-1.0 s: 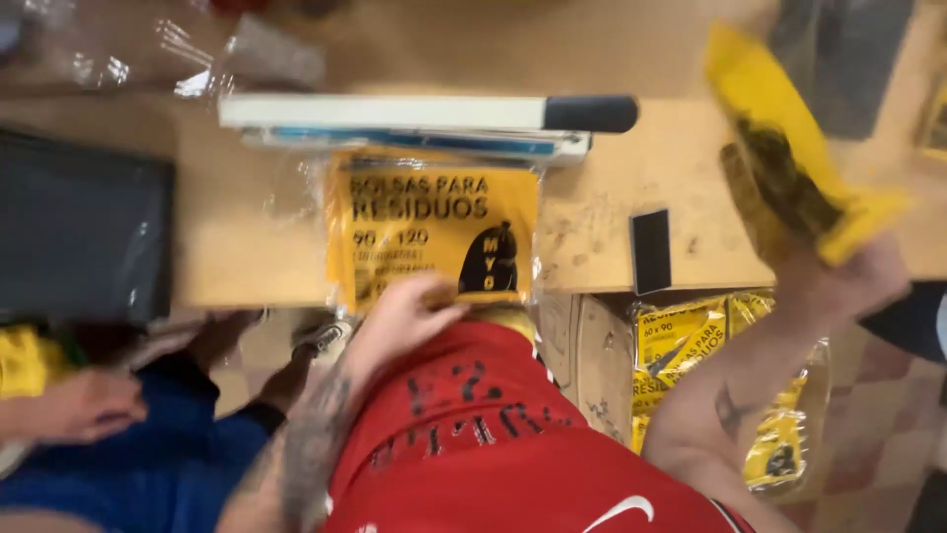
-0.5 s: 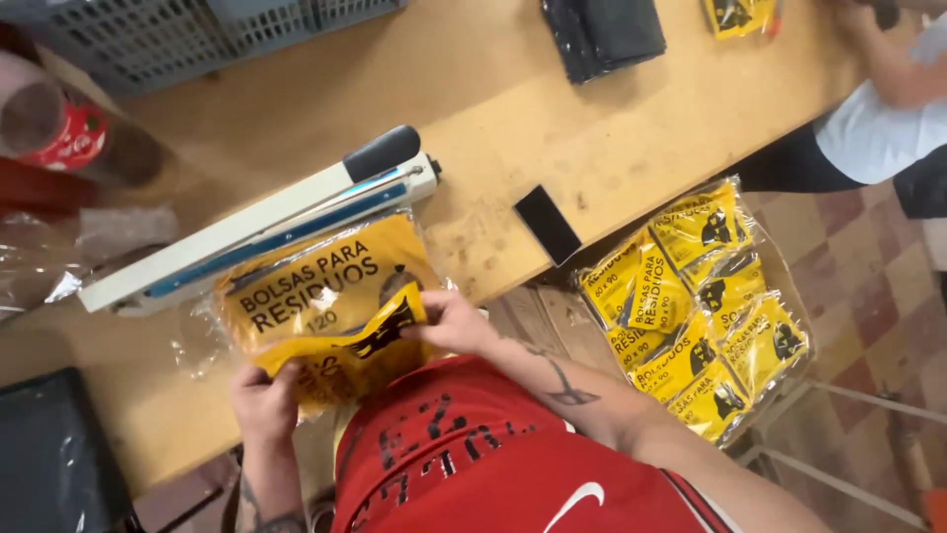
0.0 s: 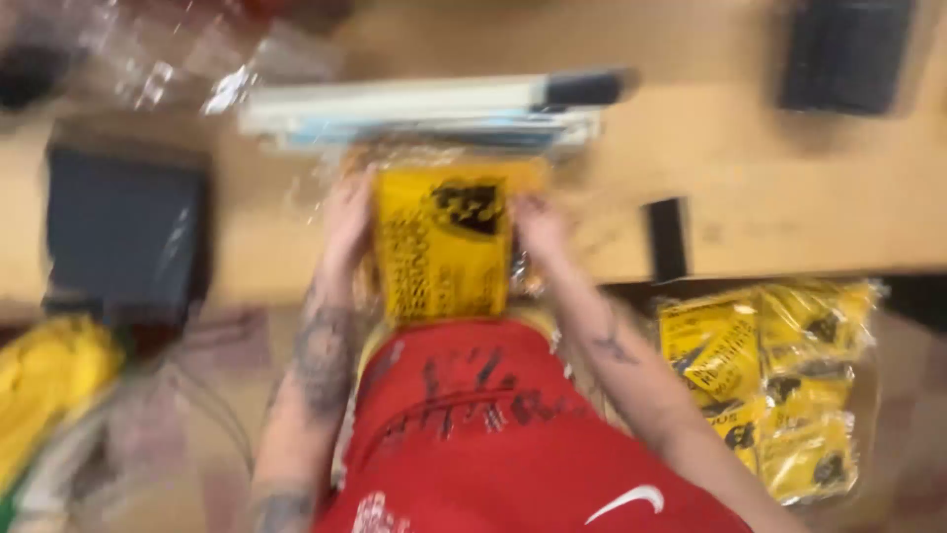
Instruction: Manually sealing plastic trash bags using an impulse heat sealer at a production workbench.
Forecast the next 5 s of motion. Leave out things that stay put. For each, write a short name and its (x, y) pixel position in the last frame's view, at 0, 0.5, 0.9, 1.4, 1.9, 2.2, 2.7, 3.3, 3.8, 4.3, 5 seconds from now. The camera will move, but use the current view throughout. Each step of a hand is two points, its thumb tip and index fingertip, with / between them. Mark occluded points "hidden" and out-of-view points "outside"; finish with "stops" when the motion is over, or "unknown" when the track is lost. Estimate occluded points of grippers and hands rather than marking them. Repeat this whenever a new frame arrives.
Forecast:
yellow 60x90 trash bag pack: (442, 241) (440, 199) (442, 195) (437, 195) (439, 199) (438, 195) (447, 218) (797, 396) (729, 321) stops
yellow 60x90 trash bag pack: hidden hidden hidden hidden hidden hidden hidden hidden hidden (612, 38) (765, 84)
white heat sealer arm with black handle: (436, 101) (436, 101) (416, 100) (402, 102) (415, 110) (421, 105) (421, 94) stops
left hand: (379, 178)/(373, 175) (394, 171)/(380, 157) (391, 160)/(375, 158) (393, 164)/(365, 165) (389, 166)/(355, 170) (397, 159)/(355, 164) (428, 195)/(428, 173) (636, 276)/(659, 268) (621, 319)/(622, 301) (473, 329)/(469, 322) (523, 248)/(512, 215)
right hand: (507, 201)/(511, 194) (531, 148)/(522, 155) (533, 84)/(557, 108) (535, 94)/(543, 107) (527, 92)/(537, 110) (529, 90)/(541, 106) (617, 160)/(615, 131) (809, 442)/(789, 392) (728, 336)/(732, 335) (646, 61)/(640, 92) (780, 156)/(802, 188)

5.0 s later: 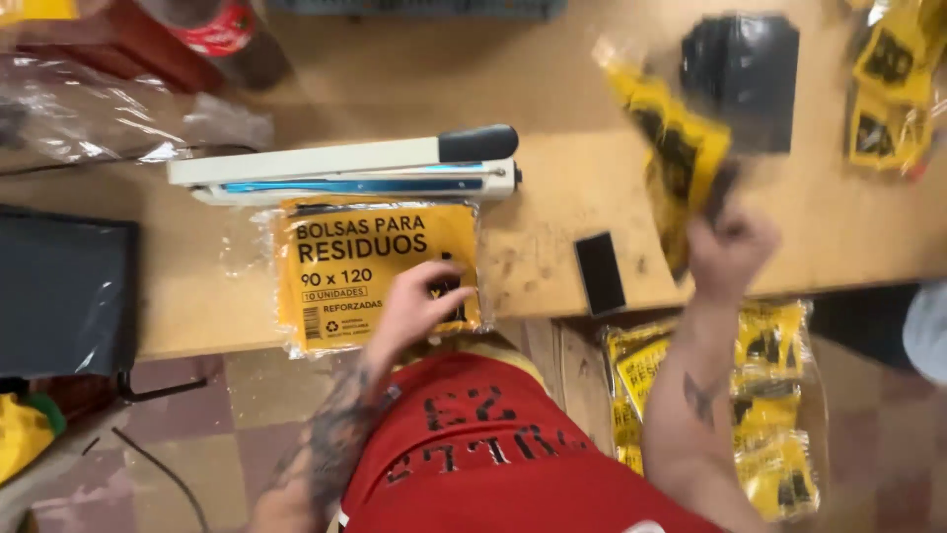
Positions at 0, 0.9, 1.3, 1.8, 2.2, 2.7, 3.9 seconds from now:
yellow 60x90 trash bag pack: (675, 155) (402, 290) (393, 250) (373, 237) (371, 246) (373, 247) (404, 266)
left hand: (471, 299)/(461, 268) (318, 225)/(329, 226) (354, 228)/(349, 221) (339, 210)/(336, 212) (358, 236)/(356, 234) (359, 227)/(354, 228) (389, 245)/(382, 233)
right hand: (699, 218)/(720, 246) (476, 229)/(474, 241) (471, 193)/(475, 197) (468, 154)/(492, 162) (468, 159)/(477, 161) (475, 160)/(497, 164) (549, 149)/(561, 149)

